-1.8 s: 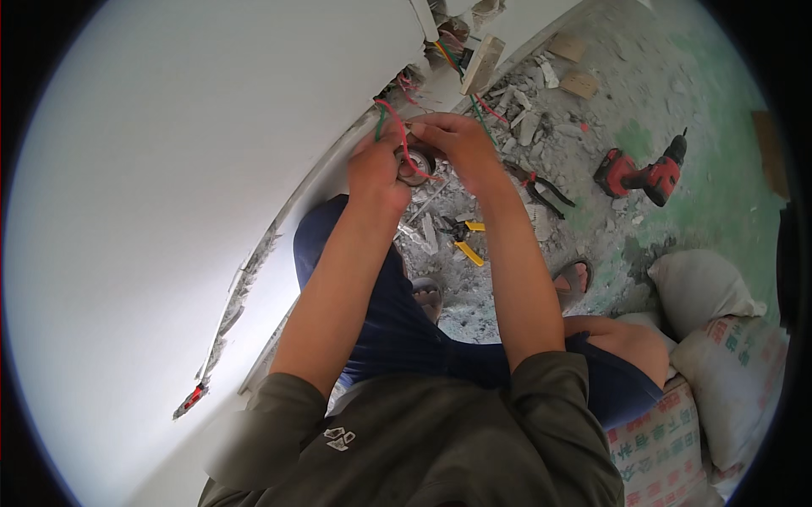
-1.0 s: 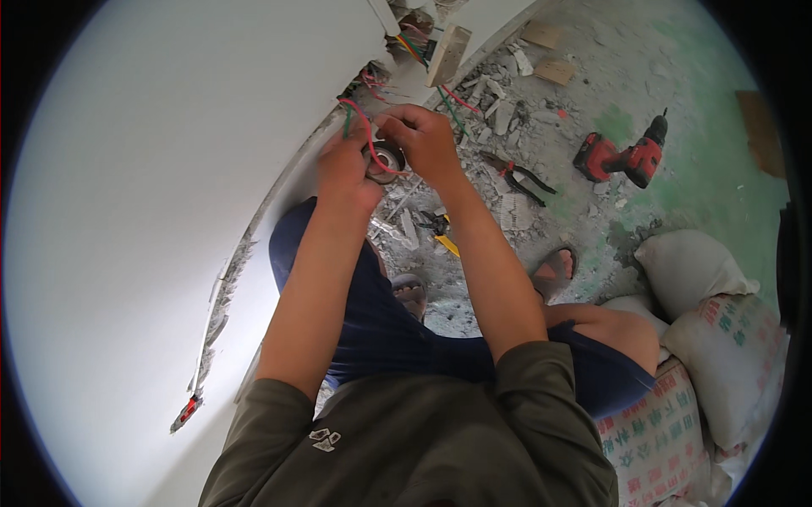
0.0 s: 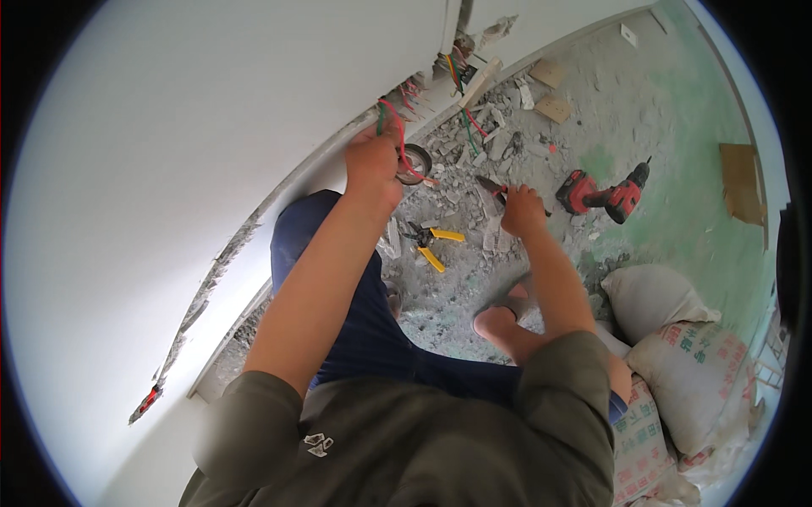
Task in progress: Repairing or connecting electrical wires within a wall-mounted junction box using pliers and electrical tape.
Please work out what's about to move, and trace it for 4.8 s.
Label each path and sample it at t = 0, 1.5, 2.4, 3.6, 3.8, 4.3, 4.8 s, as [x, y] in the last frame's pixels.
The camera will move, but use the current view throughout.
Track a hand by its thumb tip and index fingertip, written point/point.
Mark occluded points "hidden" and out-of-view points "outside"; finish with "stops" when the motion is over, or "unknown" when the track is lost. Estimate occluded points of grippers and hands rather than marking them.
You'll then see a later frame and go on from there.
black and red pliers: [502, 193] [460, 133] [461, 120] [462, 126] [457, 129] [460, 144] [459, 133]
right hand: [515, 204]/[519, 188] [475, 152]/[476, 139] [507, 141]/[486, 108] [496, 154]/[481, 121] [500, 151]/[482, 118] [487, 166]/[474, 153] [494, 157]/[481, 127]

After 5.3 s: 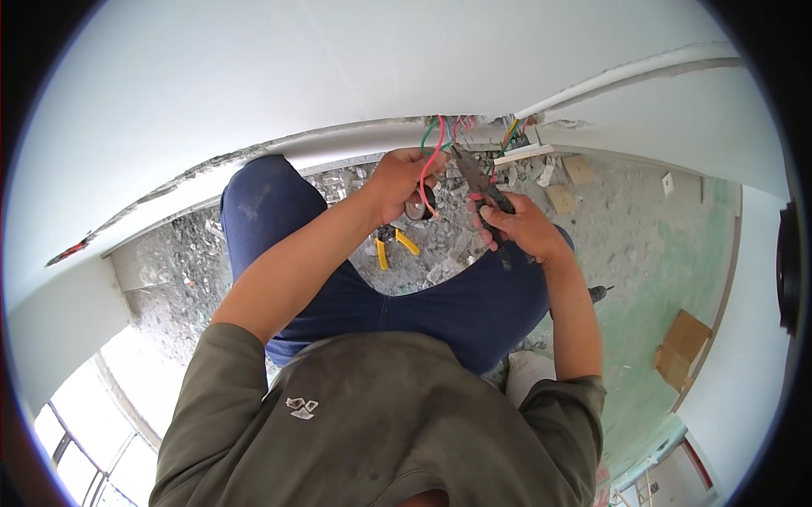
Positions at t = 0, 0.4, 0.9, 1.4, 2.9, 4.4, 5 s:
black and red pliers: [481, 189] [478, 187] [466, 176] [463, 175] [468, 197] [466, 186] [465, 190]
roll of black electrical tape: [420, 202] [432, 196] [441, 182] [445, 173] [438, 177] stops
green and red wires: [435, 134] [426, 129] [407, 117] [402, 112] [442, 132] [437, 129] [434, 128]
left hand: [440, 153]/[446, 160] [428, 139]/[438, 151] [407, 117]/[414, 124] [410, 115]/[409, 108] [439, 126]/[447, 133] [448, 126]/[449, 133] [449, 126]/[445, 136]
right hand: [483, 210]/[473, 205] [480, 210]/[471, 207] [464, 200]/[458, 197] [460, 199]/[454, 196] [464, 214]/[452, 211] [460, 212]/[462, 208] [463, 207]/[450, 200]

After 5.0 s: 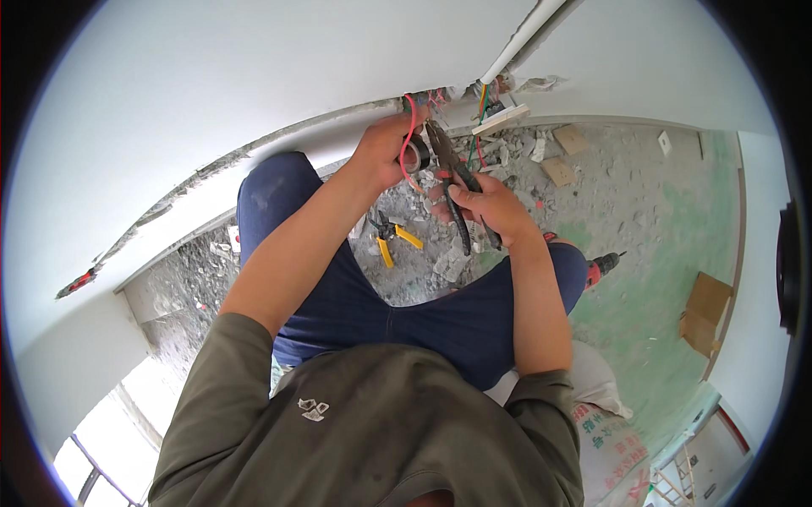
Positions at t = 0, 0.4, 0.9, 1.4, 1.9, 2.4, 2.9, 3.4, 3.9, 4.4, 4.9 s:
black and red pliers: [452, 169] [463, 172] [469, 170] [461, 195] [463, 185] [467, 169] [461, 172] stops
roll of black electrical tape: [414, 155] [413, 168] [407, 188] [386, 231] [376, 235] stops
left hand: [425, 108]/[423, 120] [414, 127]/[415, 130] [409, 182]/[410, 172] [383, 223]/[384, 217] [418, 140]/[424, 142] [420, 116]/[426, 118] [419, 115]/[425, 119] [422, 105]/[425, 115] [424, 105]/[427, 112] [432, 102]/[424, 118] [434, 104]/[433, 118]
right hand: [452, 185]/[439, 182] [458, 195]/[462, 186] [470, 194]/[479, 177] [466, 218]/[473, 198] [465, 211]/[470, 188] [466, 192]/[476, 172] [463, 194]/[471, 169] [461, 190]/[472, 160] [463, 191]/[474, 161] [456, 197]/[468, 181] [462, 173]/[444, 179]

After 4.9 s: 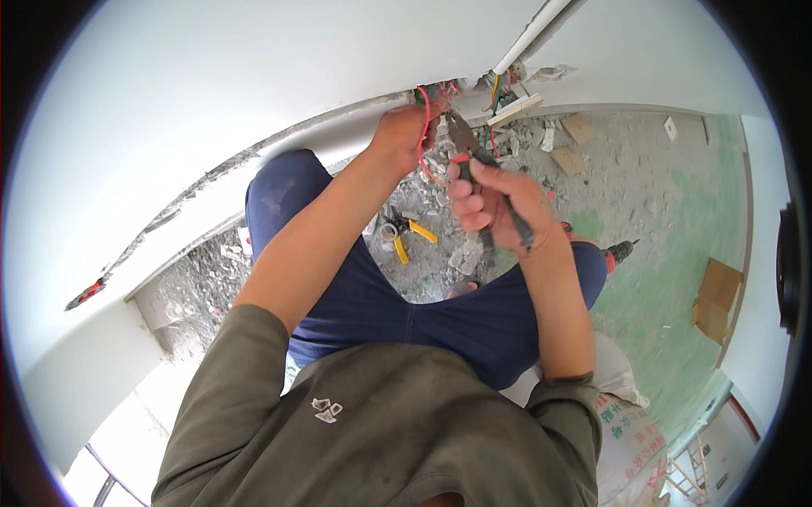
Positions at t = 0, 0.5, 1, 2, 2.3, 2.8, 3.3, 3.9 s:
black and red pliers: [475, 158] [487, 158] [480, 147] [477, 156] [478, 157] [473, 164] [477, 157] [456, 167]
right hand: [477, 165]/[459, 172] [489, 188]/[504, 151] [495, 177]/[503, 138] [474, 178]/[489, 166] [475, 177]/[485, 167] [466, 181]/[470, 182] [469, 173]/[467, 176] [447, 180]/[438, 187]

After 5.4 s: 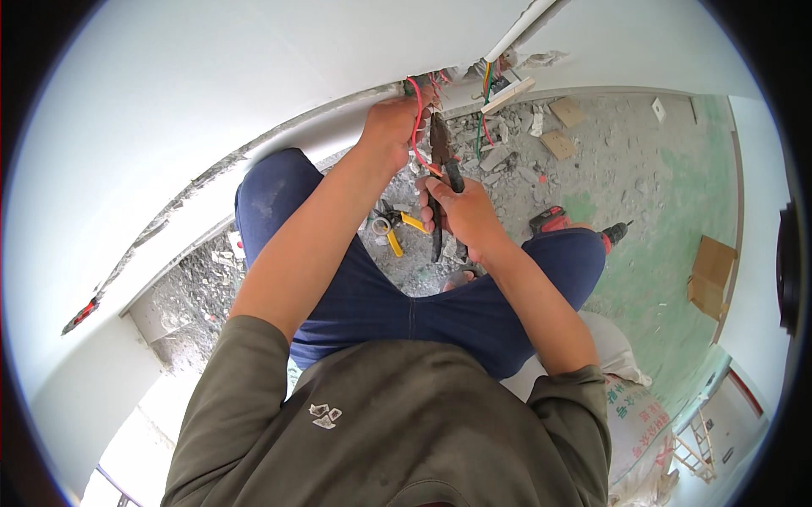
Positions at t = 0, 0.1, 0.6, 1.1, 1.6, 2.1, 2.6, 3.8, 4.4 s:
black and red pliers: [443, 162] [441, 162] [439, 160] [460, 159] [466, 154] [470, 152] [463, 140] [471, 139] [471, 140]
right hand: [429, 181]/[419, 188] [427, 181]/[417, 188] [426, 179]/[417, 187] [450, 186]/[454, 182] [460, 173]/[462, 172] [465, 177]/[460, 165] [484, 168]/[490, 126] [474, 164]/[476, 147] [471, 162]/[477, 155]

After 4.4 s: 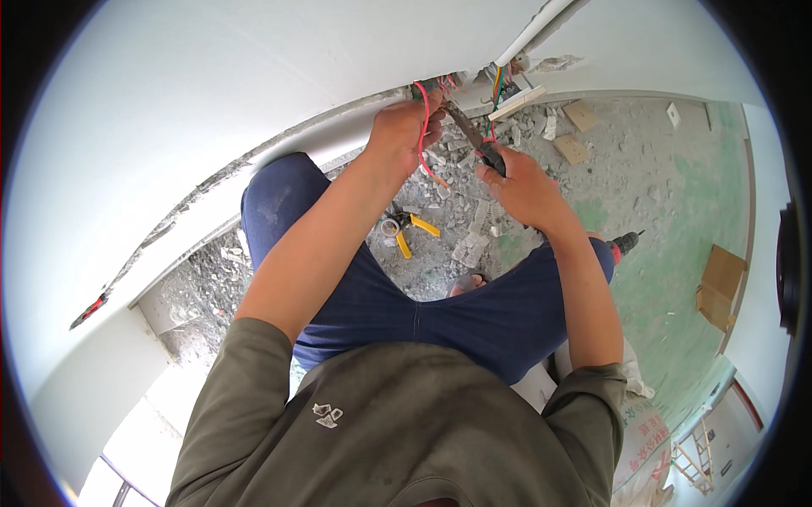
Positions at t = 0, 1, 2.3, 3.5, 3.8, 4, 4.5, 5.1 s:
black and red pliers: [481, 146] [480, 153] [442, 166] [468, 149] [467, 152] [462, 153] [450, 164] [459, 164]
right hand: [481, 168]/[486, 161] [473, 170]/[462, 168] [449, 174]/[428, 172] [471, 178]/[494, 154] [457, 177]/[483, 174] [455, 180]/[478, 175] [441, 190]/[435, 183] [458, 186]/[445, 182]

